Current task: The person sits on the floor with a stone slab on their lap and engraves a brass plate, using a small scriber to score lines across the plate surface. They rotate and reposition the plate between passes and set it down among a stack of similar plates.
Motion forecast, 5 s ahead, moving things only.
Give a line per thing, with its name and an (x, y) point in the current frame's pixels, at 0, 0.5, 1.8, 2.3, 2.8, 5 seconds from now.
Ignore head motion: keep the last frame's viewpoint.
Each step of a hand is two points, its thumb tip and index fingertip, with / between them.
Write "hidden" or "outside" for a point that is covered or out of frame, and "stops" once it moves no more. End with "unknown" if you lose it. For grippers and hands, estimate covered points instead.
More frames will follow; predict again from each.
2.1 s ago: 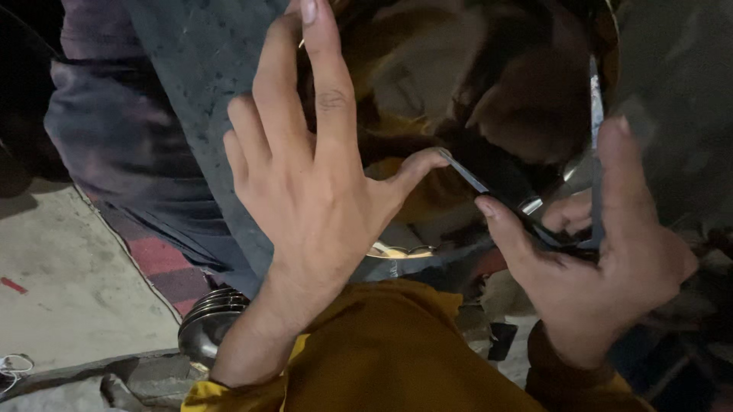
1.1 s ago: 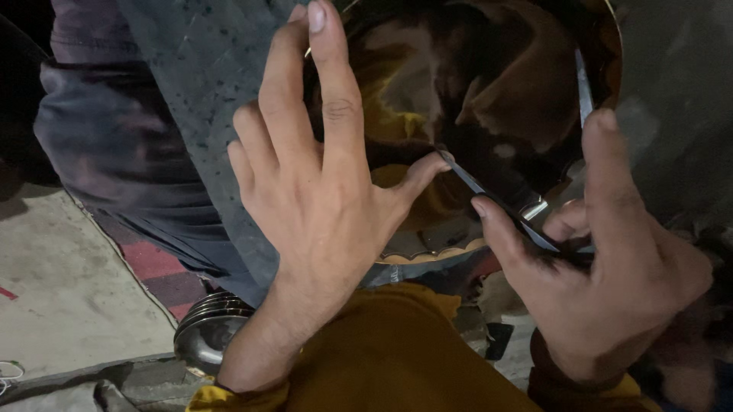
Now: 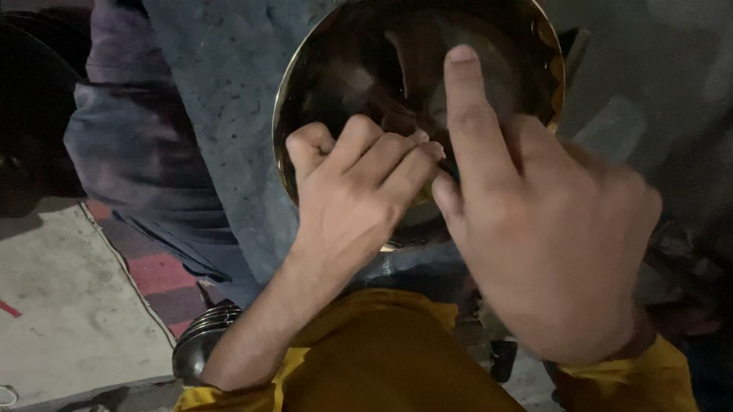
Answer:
round brass plate: (419, 112) (418, 104) (408, 115) (402, 126) (382, 141) (388, 153)
metal divider scriber: (449, 169) (497, 185) (492, 159) (434, 159) (391, 121) (443, 141)
wooden striking stick: hidden (572, 68) (630, 135) hidden hidden hidden
left hand: (416, 165)/(430, 147) (427, 134)/(426, 142) (419, 142)/(418, 138) (406, 149)/(417, 128) (295, 38)/(289, 54) (326, 36)/(304, 43)
right hand: (435, 171)/(463, 75) (605, 76)/(588, 73) (609, 115)/(634, 95) (444, 177)/(412, 65) (439, 133)/(355, 40) (430, 155)/(458, 33)

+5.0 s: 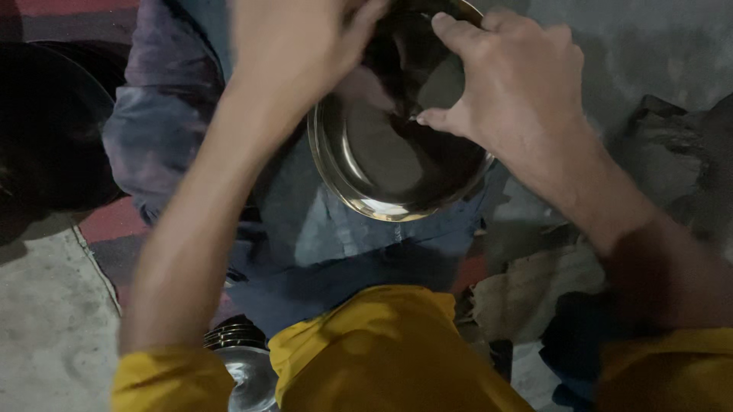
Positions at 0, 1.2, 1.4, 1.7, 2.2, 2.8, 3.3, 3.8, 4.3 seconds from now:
round brass plate: (407, 105) (184, 384) (224, 387) (230, 380) stops
round brass plate: (48, 126) (48, 126) (48, 126) (48, 126) (44, 127) (72, 201) (168, 322) (415, 93) (417, 101)
metal divider scriber: (441, 103) (572, 98) (561, 88) (554, 90) (556, 106) (561, 103) (531, 135) (549, 83) (568, 108)
left hand: (355, 26)/(335, 36) (104, 388)/(114, 359) (171, 371)/(173, 354) (156, 319)/(137, 310) (35, 193)/(21, 199) (15, 253)/(23, 253) (84, 360)/(67, 322) (315, 114)/(305, 90) (372, 136)/(333, 43)
right hand: (430, 120)/(447, 20) (537, 95)/(571, 65) (528, 89)/(563, 54) (523, 93)/(555, 57) (525, 100)/(556, 68) (530, 97)/(555, 73) (489, 145)/(517, 128) (518, 75)/(536, 65) (520, 108)/(565, 91)

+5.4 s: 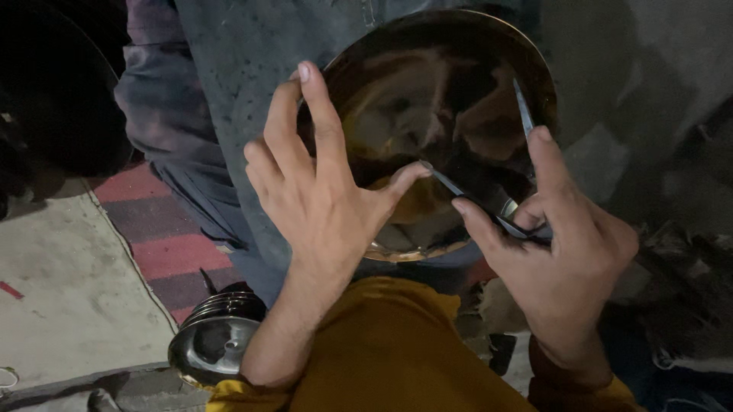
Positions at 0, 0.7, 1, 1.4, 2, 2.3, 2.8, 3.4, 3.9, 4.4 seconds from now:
metal divider scriber: (518, 231) (507, 221) (503, 218) (448, 188) (479, 186) (477, 187) (473, 191) (479, 184) (448, 171) (386, 128)
wooden striking stick: hidden hidden hidden hidden (556, 146) (561, 156) (573, 178) (595, 141) hidden hidden
left hand: (422, 166)/(306, 81) (415, 162)/(306, 79) (417, 160)/(309, 70) (419, 184)/(430, 159) (425, 173)/(423, 166) (427, 173)/(424, 167) (426, 173)/(425, 165) (427, 176)/(425, 164) (411, 173)/(425, 159) (379, 31)/(355, 31)
right hand: (460, 203)/(533, 130) (459, 202)/(522, 121) (456, 200)/(517, 115) (443, 193)/(468, 102) (561, 138)/(568, 118) (548, 107)/(539, 98) (631, 184)/(688, 158) (583, 122)/(611, 99) (450, 194)/(456, 82) (431, 127)/(356, 96)

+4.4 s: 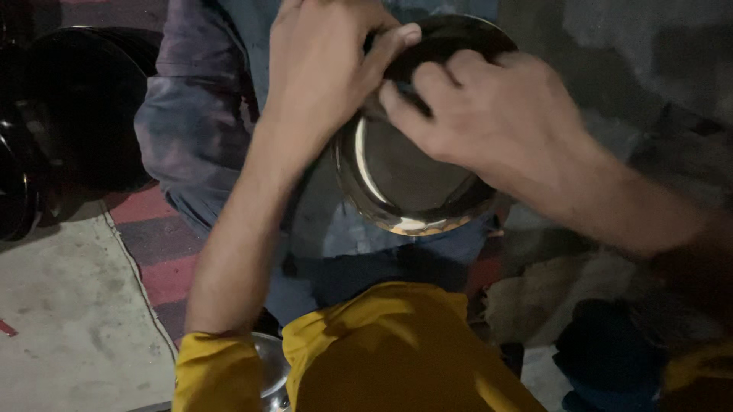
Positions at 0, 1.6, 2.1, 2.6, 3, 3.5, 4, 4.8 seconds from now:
round brass plate: (426, 126) hidden (418, 136) (420, 145) (421, 147) (458, 88) (433, 109) (342, 192)
metal divider scriber: (415, 101) (441, 134) (437, 138) (436, 141) (438, 145) (605, 120) (587, 136) (524, 193)
right hand: (449, 99)/(392, 75) (452, 139)/(460, 38) (447, 138)/(469, 41) (444, 136)/(465, 44) (446, 145)/(497, 59) (551, 115)/(595, 91) (543, 135)/(580, 115) (502, 213)/(520, 182)

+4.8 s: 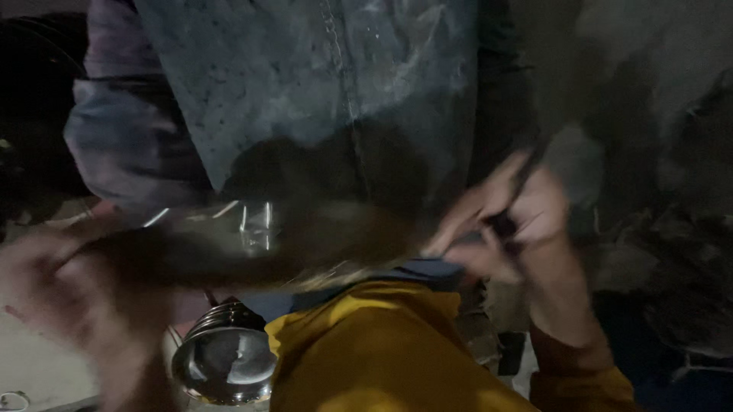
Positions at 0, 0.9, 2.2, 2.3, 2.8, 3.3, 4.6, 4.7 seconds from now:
round brass plate: (252, 246) (234, 368) (197, 364) stops
round brass plate: (32, 109) (32, 109) (17, 330) (15, 356) (413, 105) (422, 112) (426, 106) (425, 107)
metal divider scriber: (513, 206) (577, 130) (533, 134) (512, 155) (633, 141) (632, 141) (512, 202) (511, 202)
left hand: (84, 271)/(83, 250) (216, 332)/(189, 313) unknown
right hand: (487, 227)/(508, 194) (531, 125)/(567, 119) (479, 137)/(515, 118) (460, 164)/(492, 138) (582, 123)/(605, 92) (557, 162)/(632, 123) (457, 183)/(523, 101) (458, 182)/(522, 100)

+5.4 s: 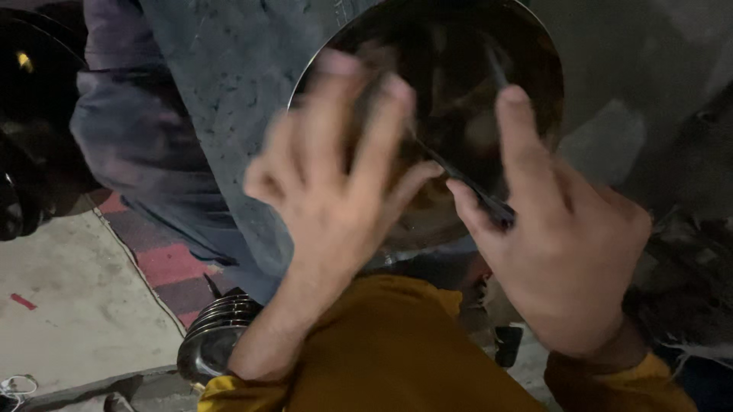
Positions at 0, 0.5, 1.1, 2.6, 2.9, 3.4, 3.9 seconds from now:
round brass plate: (426, 119) (419, 121) (422, 122) (425, 117) (418, 116) (417, 132) (421, 120)
metal divider scriber: (502, 212) (465, 174) (485, 161) (487, 149) (497, 147) (472, 93) (419, 118)
left hand: (434, 160)/(386, 90) (428, 159)/(427, 147) (436, 154)/(434, 140) (436, 153)/(434, 139) (427, 151)/(439, 132) (384, 124)/(370, 116) (312, 50)/(292, 66)
right hand: (451, 187)/(510, 96) (496, 160)/(495, 98) (515, 113)/(517, 102) (584, 74)/(624, 51) (508, 177)/(556, 59) (463, 132)/(421, 43) (448, 114)/(401, 19)

